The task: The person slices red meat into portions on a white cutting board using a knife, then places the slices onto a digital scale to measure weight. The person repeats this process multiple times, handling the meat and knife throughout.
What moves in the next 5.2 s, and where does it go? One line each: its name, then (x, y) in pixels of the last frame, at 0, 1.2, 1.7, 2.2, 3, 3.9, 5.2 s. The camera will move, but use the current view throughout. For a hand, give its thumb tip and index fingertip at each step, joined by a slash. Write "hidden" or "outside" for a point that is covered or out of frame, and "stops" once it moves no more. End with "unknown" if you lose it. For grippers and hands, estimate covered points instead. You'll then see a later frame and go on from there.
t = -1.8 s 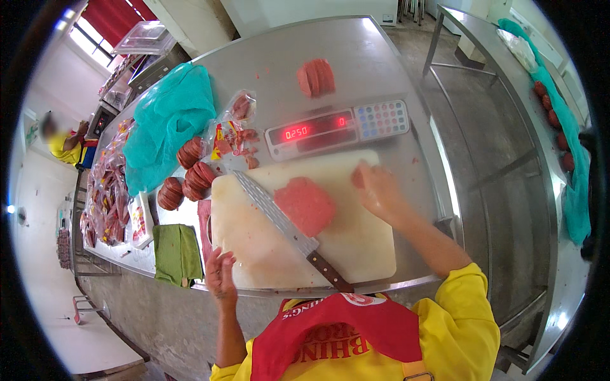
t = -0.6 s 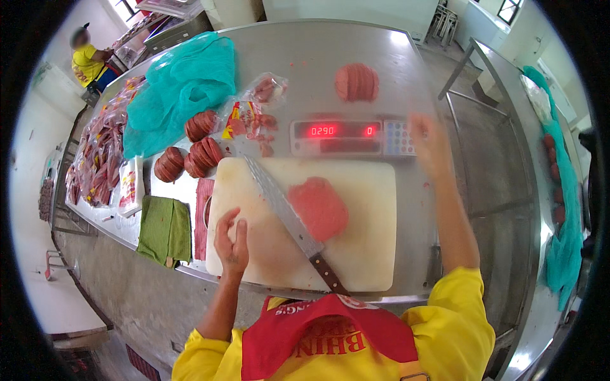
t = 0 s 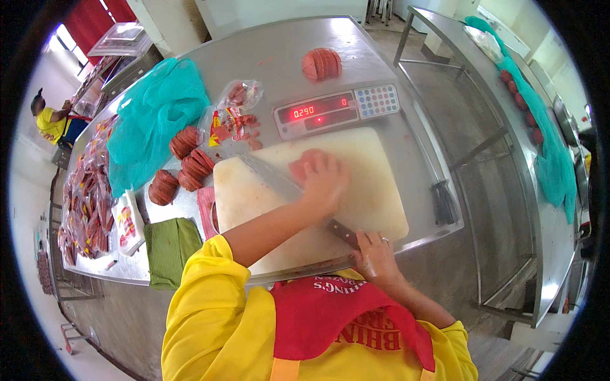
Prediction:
large knife with wooden handle: (303, 200) (346, 238) (345, 235) (317, 222) (312, 216) (292, 215) (362, 202)
log of red meat: (315, 173) (269, 220) (272, 217) (273, 222) (272, 220) (274, 221) (270, 227)
left hand: (339, 194)/(341, 158) (252, 232)/(227, 219) (284, 232)/(262, 199) (284, 236)/(263, 202) (283, 224)/(267, 205) (284, 223)/(272, 211) (290, 189)/(297, 177)
right hand: (354, 254)/(359, 232) (386, 286)/(397, 284) (392, 275)/(408, 275) (364, 250)/(379, 248) (374, 251)/(392, 248) (336, 246)/(353, 243) (401, 261)/(407, 268)

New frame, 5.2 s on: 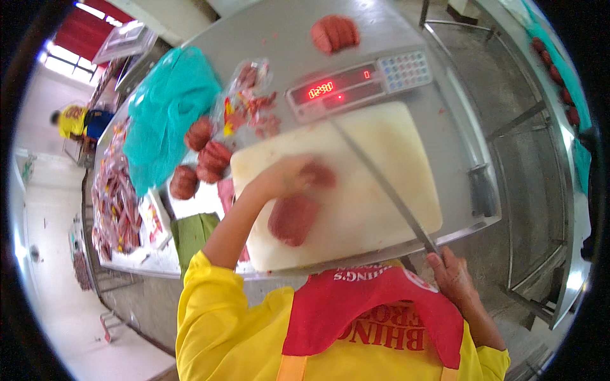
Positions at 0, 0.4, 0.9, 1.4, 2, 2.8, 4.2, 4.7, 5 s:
large knife with wooden handle: (391, 190) (346, 228) (326, 222) (332, 216) (330, 219) (338, 215) (354, 219) (348, 237) (353, 239)
thin red meat slice: hidden hidden (300, 199) (295, 193) (310, 51) stops
left hand: (312, 177)/(320, 162) (300, 218)/(288, 209) (304, 222)/(293, 211) (293, 198)/(295, 186) (290, 46)/(304, 44) (217, 64)/(211, 49) (266, 172)/(257, 169) (304, 224)/(296, 214) (302, 225)/(293, 211)
right hand: (429, 258)/(436, 263) (407, 274)/(427, 269) (375, 258)/(396, 253) (358, 239)/(375, 239) (383, 256)/(397, 254) (387, 258)/(405, 253) (412, 270)/(432, 269) (407, 284)/(429, 279) (413, 282)/(437, 275)

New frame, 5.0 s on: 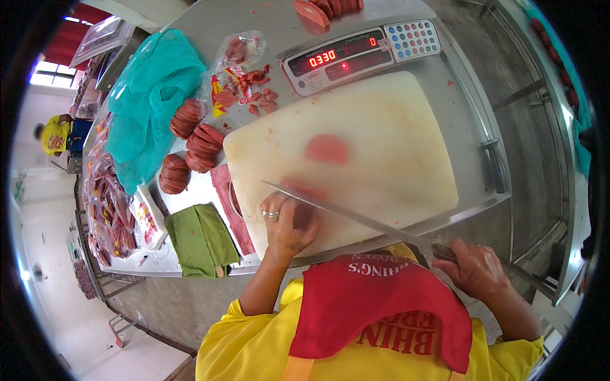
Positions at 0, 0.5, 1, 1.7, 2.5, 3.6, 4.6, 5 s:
large knife with wooden handle: (367, 222) (349, 218) (328, 196) (330, 181) (335, 184) stops
thin red meat slice: (304, 189) (304, 189) (288, 179) (306, 18) stops
left hand: (311, 210)/(300, 197) (310, 214)/(301, 201) (295, 185)/(294, 172) (263, 13)/outside (272, 45)/(257, 39) (226, 101)/(208, 91) (264, 242)/(256, 236) (265, 248)/(258, 242)
right hand: (435, 266)/(457, 257) (417, 254)/(439, 248) (364, 224)/(383, 215) (421, 197)/(424, 176) (374, 1)/outside (418, 128)/(410, 112) (227, 95)/(229, 91) (245, 75)/(244, 67)

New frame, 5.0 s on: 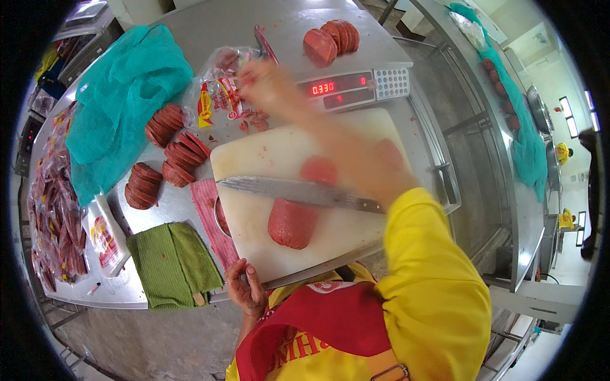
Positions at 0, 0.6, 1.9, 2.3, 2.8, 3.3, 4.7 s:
stack of red meat slices: (340, 37) (340, 37) (340, 37) (340, 37) (325, 49) (349, 29) (334, 41)
thin red meat slice: (317, 49) (317, 49) (317, 49) (317, 49) (303, 51) (303, 45) (303, 30)
left hand: (248, 269)/(241, 263) (236, 267)/(224, 264) (209, 278)/(192, 276) (244, 112)/(229, 96) (315, 58)/(293, 41) (309, 58)/(293, 42) (300, 26)/(285, 19)
right hand: (246, 88)/(245, 80) (324, 110)/(318, 106) (379, 11)/(378, 18) (337, 29)/(337, 25) (318, 42)/(320, 40) (352, 24)/(350, 31) (361, 31)/(364, 39)

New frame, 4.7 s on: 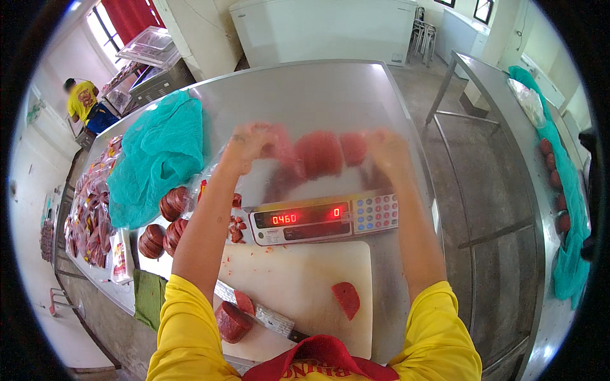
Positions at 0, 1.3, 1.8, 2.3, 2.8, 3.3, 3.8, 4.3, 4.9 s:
stack of red meat slices: (319, 154) (303, 149) (185, 253) (161, 276) stops
rounded end slice of meat: (244, 303) (244, 303) (244, 303) (244, 303) (244, 303) (244, 303) (251, 293) (233, 277) hidden
half-round meat slice: (346, 299) (346, 299) (346, 299) (346, 299) (346, 299) (346, 299) (346, 292) (341, 270) (300, 161)
left hand: (279, 138)/(274, 124) (231, 226)/(233, 220) (163, 248)/(188, 239) (133, 283)/(133, 276) (156, 298)/(149, 280) (163, 309)/(159, 296) (251, 296)/(262, 285) (240, 273)/(235, 264) (201, 302)/(193, 293)
right hand: (357, 138)/(367, 145) (292, 156)/(309, 123) (188, 269)/(186, 228) (164, 291)/(160, 261) (167, 328)/(163, 308) (288, 352)/(293, 339) (335, 310)/(343, 292) (336, 275)/(344, 260) (336, 344)/(336, 325)

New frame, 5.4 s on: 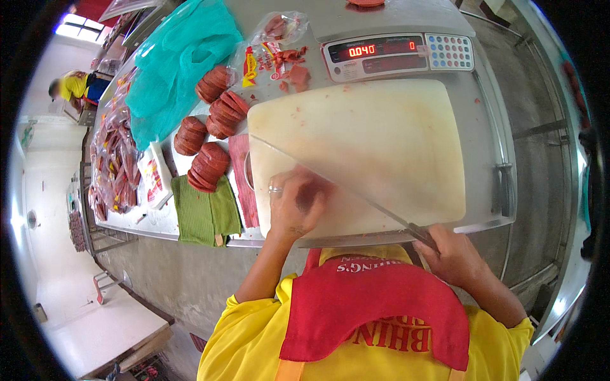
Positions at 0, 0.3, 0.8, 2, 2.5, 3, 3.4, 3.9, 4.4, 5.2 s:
large knife with wooden handle: (353, 194) (366, 213) (315, 187) (362, 226) (326, 201) (306, 194) (346, 224) (305, 197) (343, 226) (329, 193)
log of red meat: (309, 192) (309, 192) (307, 192) (301, 193) (301, 195) (300, 193) (298, 198) (295, 188) (295, 194) (296, 184)
left hand: (316, 194)/(307, 180) (321, 193)/(309, 181) (317, 195)/(308, 184) (312, 199)/(298, 189) (305, 200)/(294, 190) (306, 203)/(296, 194) (302, 207)/(292, 196) (300, 208)/(289, 198) (301, 211)/(289, 199) (289, 203)/(277, 196)
right hand: (419, 245)/(430, 236) (437, 274)/(454, 264) (369, 225)/(383, 219) (430, 275)/(448, 268) (385, 239)/(402, 234) (365, 235)/(382, 229) (417, 277)/(439, 269) (355, 235)/(371, 228) (411, 272)/(431, 266) (396, 242)/(409, 234)

